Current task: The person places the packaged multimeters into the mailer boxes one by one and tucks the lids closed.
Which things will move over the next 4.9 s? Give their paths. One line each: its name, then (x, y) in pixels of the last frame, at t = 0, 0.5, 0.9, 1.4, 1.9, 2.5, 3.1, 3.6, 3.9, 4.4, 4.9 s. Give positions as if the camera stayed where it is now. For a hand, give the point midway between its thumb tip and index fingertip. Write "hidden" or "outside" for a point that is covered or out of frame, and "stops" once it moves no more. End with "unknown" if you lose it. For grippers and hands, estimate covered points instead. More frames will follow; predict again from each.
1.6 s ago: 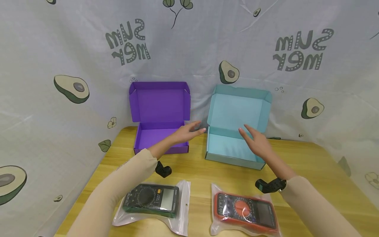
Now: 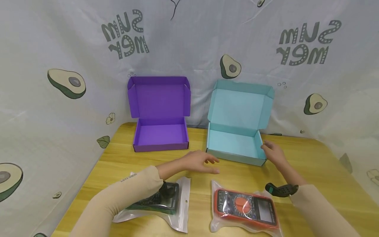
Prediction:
orange multimeter in plastic bag: (246, 207) (246, 207) (246, 207) (248, 209) (248, 209) (247, 209) (233, 196) (231, 175) (231, 167) (235, 149) (237, 139)
left hand: (226, 168) (243, 189) (251, 204) (251, 210) (251, 210) (250, 211) (236, 197) (234, 177) (235, 169) (238, 150) (243, 141)

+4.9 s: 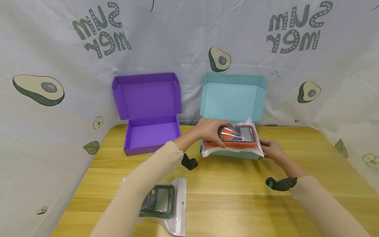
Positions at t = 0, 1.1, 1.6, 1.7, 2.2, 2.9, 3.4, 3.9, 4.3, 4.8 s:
left hand: (237, 136) (234, 134) (237, 135) (238, 135) (237, 135) (234, 136) (235, 135) (217, 120) (205, 114) (207, 110)
right hand: (266, 143) (266, 143) (266, 144) (266, 144) (265, 144) (266, 144) (266, 143) (266, 143) (267, 133) (270, 115)

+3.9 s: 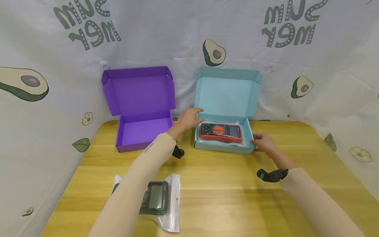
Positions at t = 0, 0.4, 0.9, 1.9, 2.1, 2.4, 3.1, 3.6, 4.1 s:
left hand: (211, 115) (200, 109) (202, 106) (204, 103) (204, 101) (204, 100) (202, 104) stops
right hand: (259, 138) (261, 128) (264, 110) (263, 101) (266, 101) (267, 102) (268, 108) (271, 110) (270, 111)

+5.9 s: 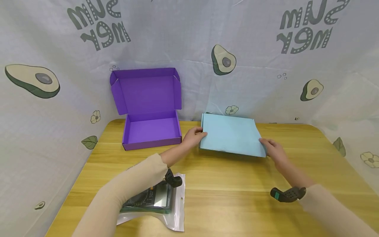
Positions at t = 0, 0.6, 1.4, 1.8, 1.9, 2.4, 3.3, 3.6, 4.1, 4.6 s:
left hand: (212, 130) (210, 134) (209, 139) (210, 139) (210, 139) (210, 130) stops
right hand: (270, 139) (267, 143) (269, 150) (269, 151) (269, 151) (265, 144) (261, 147) (261, 148) stops

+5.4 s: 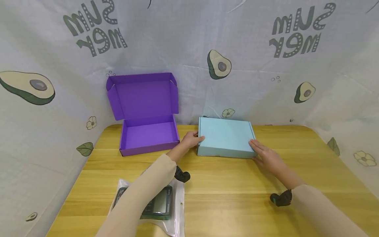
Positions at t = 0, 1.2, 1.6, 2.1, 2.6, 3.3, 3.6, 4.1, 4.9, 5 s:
left hand: (209, 133) (210, 134) (209, 134) (209, 134) (209, 134) (211, 134) (216, 141) (211, 147) stops
right hand: (259, 152) (261, 151) (260, 151) (261, 151) (259, 147) (259, 140) stops

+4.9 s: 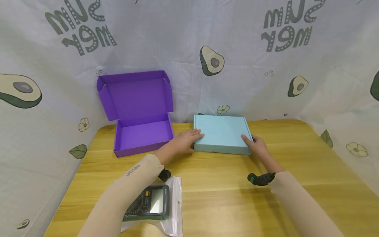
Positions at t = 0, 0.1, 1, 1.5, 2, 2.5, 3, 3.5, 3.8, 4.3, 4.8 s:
left hand: (206, 142) (206, 142) (207, 143) (207, 141) (207, 141) (206, 139) (206, 141) (180, 131) (155, 134) (136, 140) (156, 170)

